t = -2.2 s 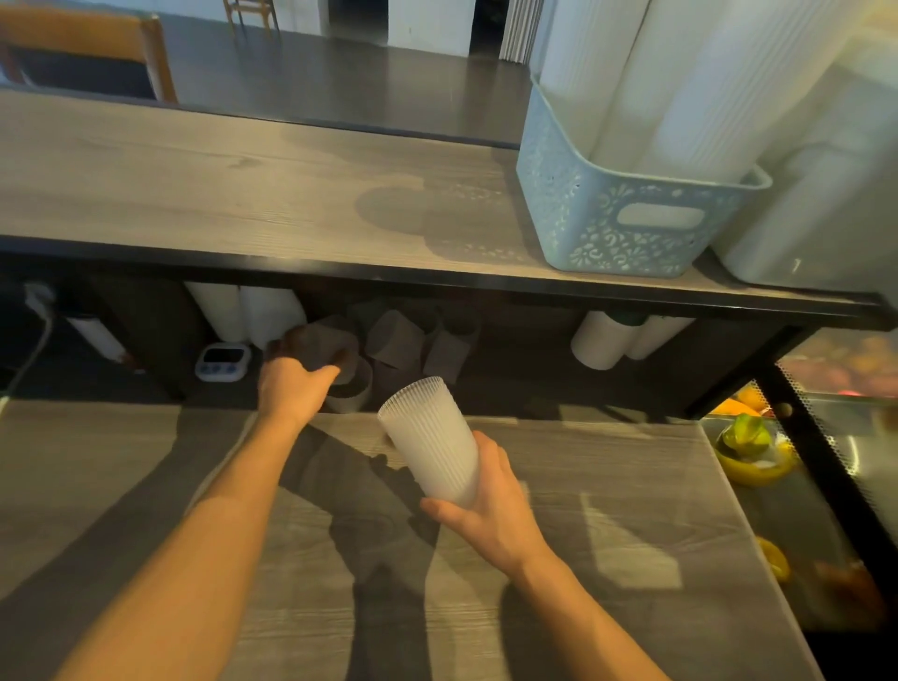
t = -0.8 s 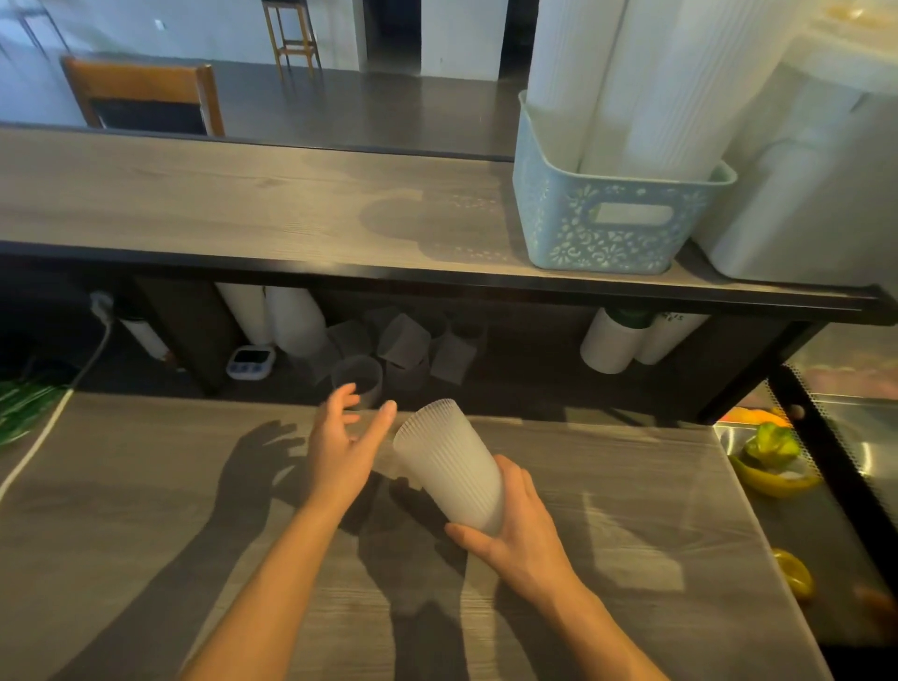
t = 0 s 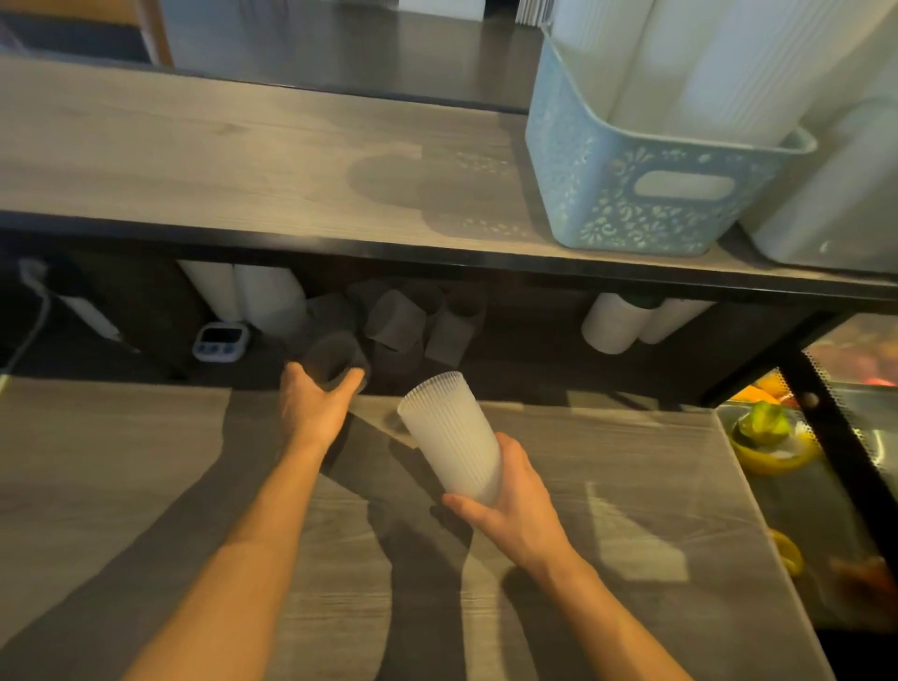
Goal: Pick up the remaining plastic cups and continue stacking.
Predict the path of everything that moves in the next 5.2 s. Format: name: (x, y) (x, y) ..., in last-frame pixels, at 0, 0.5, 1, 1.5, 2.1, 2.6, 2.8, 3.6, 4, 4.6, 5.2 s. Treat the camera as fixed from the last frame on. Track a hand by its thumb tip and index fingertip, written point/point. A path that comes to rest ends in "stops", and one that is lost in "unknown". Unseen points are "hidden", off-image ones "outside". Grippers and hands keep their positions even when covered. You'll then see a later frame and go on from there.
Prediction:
stack of ribbed plastic cups: (453, 438) (439, 465) (450, 487) (470, 433) (480, 409) (470, 420) (462, 429) (440, 436) (464, 434) (532, 429) (511, 445)
translucent ribbed plastic cup: (337, 361) (384, 400) (412, 453) hidden hidden hidden hidden hidden hidden hidden hidden
translucent ribbed plastic cup: (396, 320) (396, 320) (396, 320) (396, 320) (394, 310) (410, 343) (417, 369) (400, 387) hidden hidden hidden
translucent ribbed plastic cup: (449, 337) (449, 337) (449, 337) (449, 337) (449, 337) (449, 337) (449, 337) (449, 337) (449, 337) (462, 348) (459, 363)
left hand: (357, 369)/(309, 371) (379, 404)/(370, 375) (438, 468)/(400, 406) (393, 346)/(365, 357) (415, 307)/(368, 315) (408, 350)/(403, 352) (428, 376)/(409, 349) (418, 391)/(401, 356) (409, 357)/(412, 374) (473, 315)/(454, 333) (460, 359)/(454, 359)
right hand: (444, 498)/(484, 432) (437, 530)/(473, 449) (446, 552)/(477, 463) (465, 496)/(507, 423) (473, 465)/(512, 406) (470, 479)/(504, 414) (462, 487)/(497, 417) (433, 503)/(474, 431) (454, 497)/(500, 430) (522, 488)/(566, 436) (513, 510)/(550, 442)

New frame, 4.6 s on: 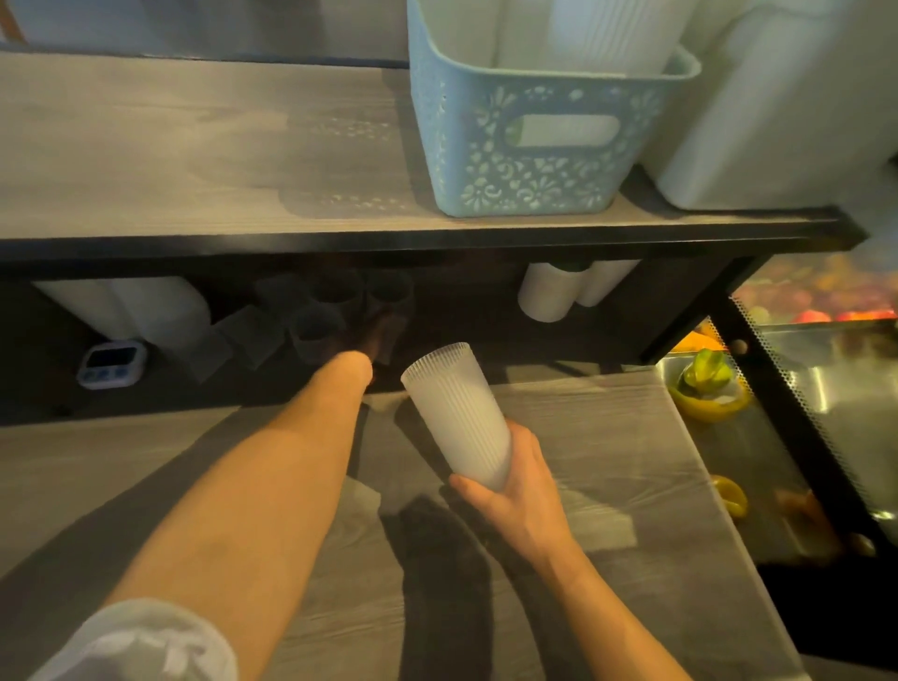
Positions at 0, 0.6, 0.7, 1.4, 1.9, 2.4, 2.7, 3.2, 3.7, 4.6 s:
stack of ribbed plastic cups: (459, 416) (439, 436) (431, 440) (408, 450) (403, 423) (409, 418) (411, 425) (399, 461) (395, 476) (400, 468)
translucent ribbed plastic cup: (386, 336) (361, 359) (364, 377) (365, 414) hidden hidden hidden hidden hidden hidden
translucent ribbed plastic cup: (317, 334) (317, 334) (317, 334) (317, 334) (317, 334) (302, 339) (287, 377) (249, 429) (287, 466) (341, 441)
left hand: (391, 300)/(379, 321) (361, 354)/(359, 354) (367, 369)/(360, 358) (375, 422)/(360, 381) (330, 341)/(280, 346) (333, 343)/(278, 333) (320, 388)/(277, 381) (242, 400)/(249, 384) (296, 421)/(307, 380) (331, 367)/(361, 366)
right hand: (451, 481)/(498, 418) (445, 506)/(480, 427) (438, 510)/(472, 429) (414, 523)/(450, 437) (405, 495)/(447, 416) (409, 488)/(451, 413) (410, 496)/(451, 418) (411, 537)/(444, 443) (411, 555)/(440, 454) (409, 545)/(444, 457)

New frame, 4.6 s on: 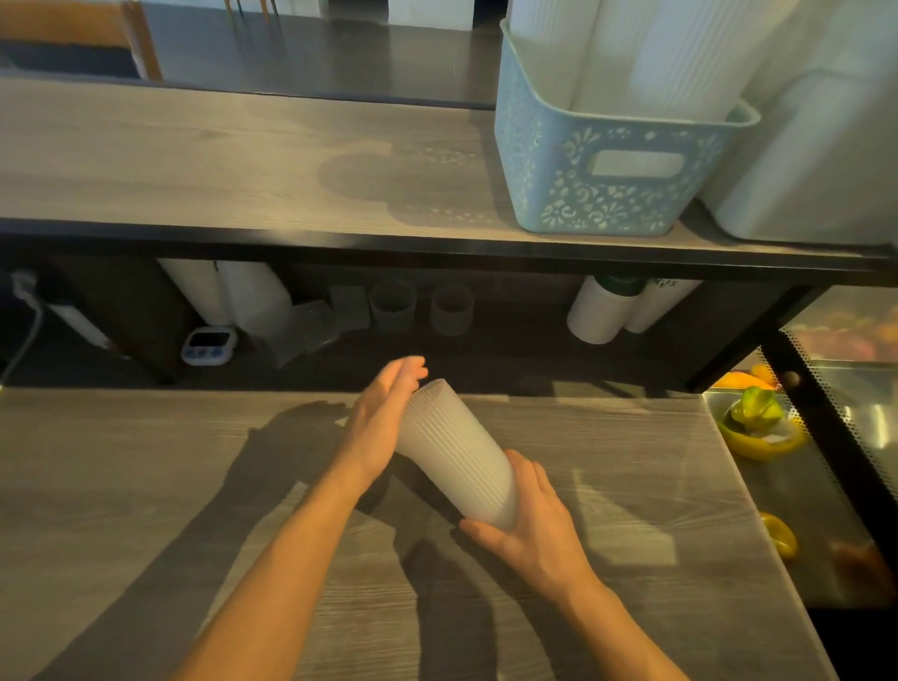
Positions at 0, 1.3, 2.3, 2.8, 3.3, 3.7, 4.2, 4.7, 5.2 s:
stack of ribbed plastic cups: (459, 454) (516, 412) (430, 457) (460, 427) (461, 413) (477, 410) (456, 416) (429, 433) (415, 427)
translucent ribbed plastic cup: (452, 309) (425, 360) (379, 420) hidden hidden hidden hidden hidden hidden
translucent ribbed plastic cup: (393, 305) (393, 305) (393, 305) (393, 305) (393, 305) (395, 302) (370, 324) (356, 368) (370, 388)
left hand: (412, 354)/(430, 360) (430, 365)/(415, 367) (390, 381)/(406, 359) (393, 344)/(382, 347) (416, 314)/(371, 307) (418, 302)/(367, 293) (356, 331)/(357, 335) (353, 368)/(353, 361) (379, 392)/(379, 376)
right hand: (461, 526)/(495, 453) (516, 473)/(558, 411) (446, 528)/(471, 440) (461, 494)/(499, 428) (467, 477)/(501, 414) (479, 474)/(516, 409) (458, 481)/(497, 416) (437, 503)/(469, 421) (423, 487)/(460, 427)

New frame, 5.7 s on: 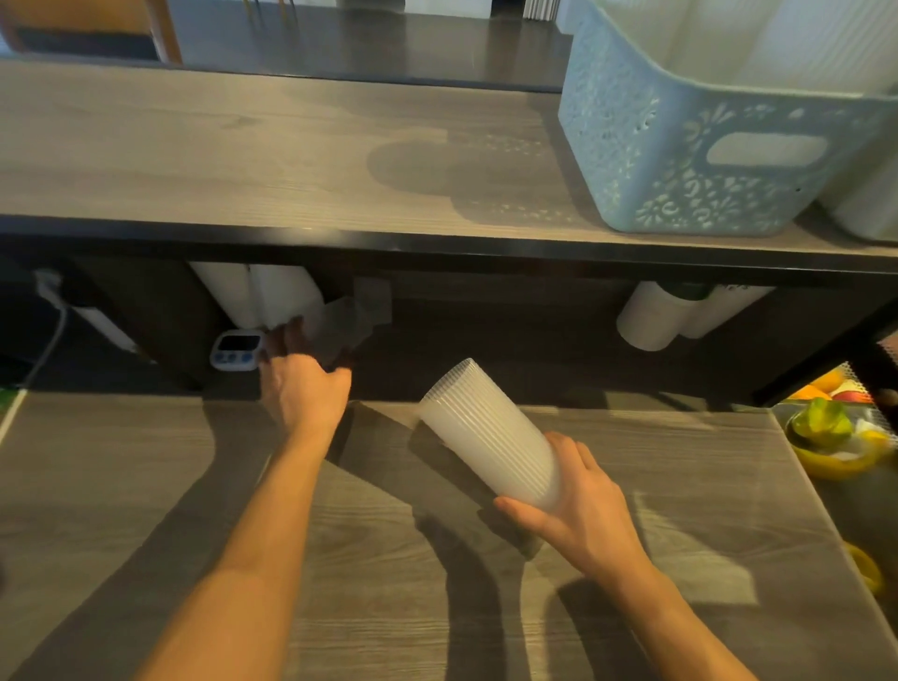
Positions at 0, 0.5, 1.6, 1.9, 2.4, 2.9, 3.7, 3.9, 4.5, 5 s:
stack of ribbed plastic cups: (492, 437) (480, 430) (473, 486) (472, 486) (467, 438) (477, 437) (498, 465) (506, 477) (483, 498) (489, 466)
translucent ribbed plastic cup: (320, 341) (316, 347) (403, 445) (413, 446) hidden hidden hidden hidden hidden hidden
translucent ribbed plastic cup: (348, 322) (348, 322) (348, 322) (348, 322) (348, 322) (351, 328) (387, 408) (397, 423) (411, 455) hidden
left hand: (343, 355)/(297, 328) (336, 374)/(291, 334) (419, 442)/(419, 404) (414, 411)/(422, 393) (373, 338)/(337, 298) (368, 349)/(338, 313) (369, 397)/(372, 382) (395, 398)/(392, 372) (441, 427)/(441, 395) (396, 364)/(379, 363)
right hand: (497, 501)/(537, 436) (483, 494)/(525, 428) (494, 562)/(518, 465) (494, 566)/(520, 474) (476, 509)/(517, 434) (485, 509)/(522, 436) (518, 548)/(543, 459) (529, 564)/(546, 462) (515, 583)/(532, 479) (506, 548)/(534, 460)

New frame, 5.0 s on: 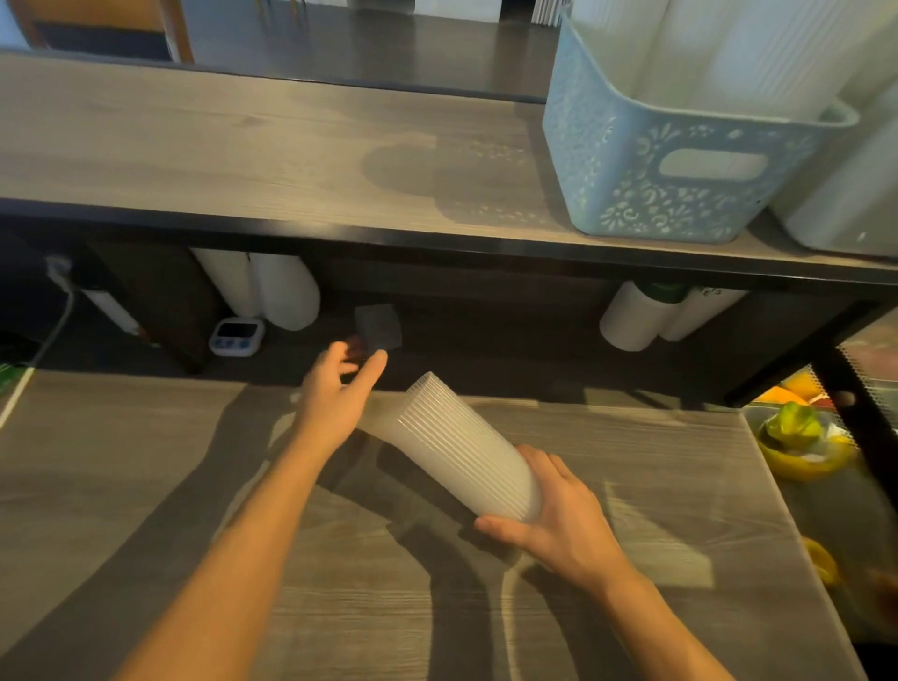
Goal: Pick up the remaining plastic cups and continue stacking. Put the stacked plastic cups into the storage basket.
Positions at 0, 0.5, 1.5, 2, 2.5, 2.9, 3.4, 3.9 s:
stack of ribbed plastic cups: (464, 449) (474, 429) (475, 443) (503, 450) (522, 437) (552, 380) (716, 17) outside
translucent ribbed plastic cup: (377, 327) (377, 327) (381, 371) (429, 379) (481, 372) hidden hidden hidden
left hand: (382, 353)/(367, 352) (381, 336)/(356, 287) (363, 361)/(381, 327) (426, 362)/(446, 323) (501, 346)/(503, 306) (540, 365)/(449, 258) (711, 148)/(665, 47) outside
right hand: (475, 523)/(508, 446) (476, 494)/(515, 432) (478, 521)/(520, 440) (511, 535)/(545, 446) (512, 525)/(555, 437) (537, 481)/(589, 398) (643, 162)/(736, 73) outside

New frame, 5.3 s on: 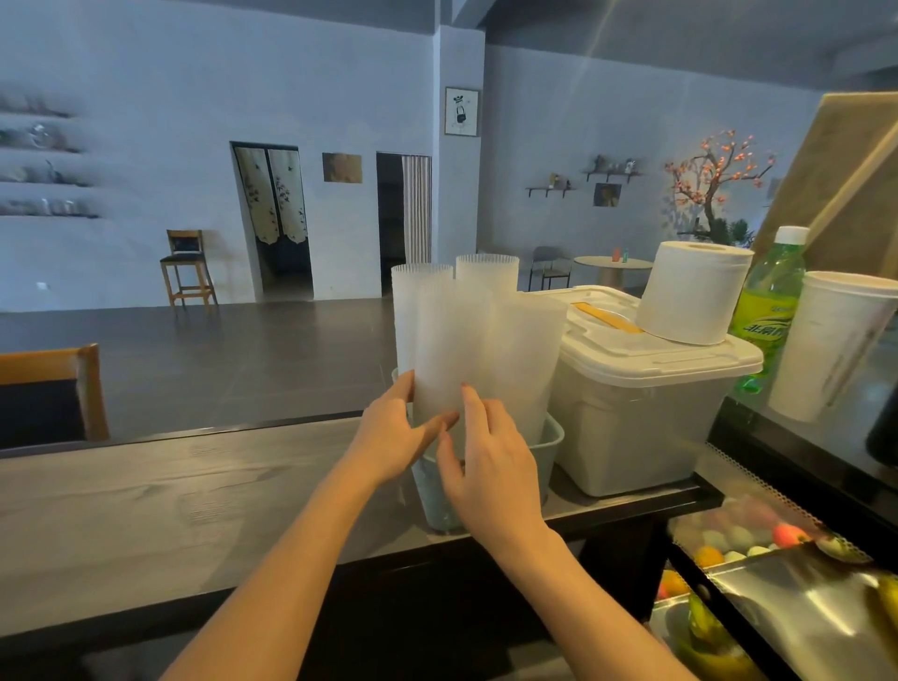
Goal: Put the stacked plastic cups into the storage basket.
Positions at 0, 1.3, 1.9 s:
left hand: (457, 410)/(435, 388) (454, 403)/(428, 375) (449, 423)/(408, 373)

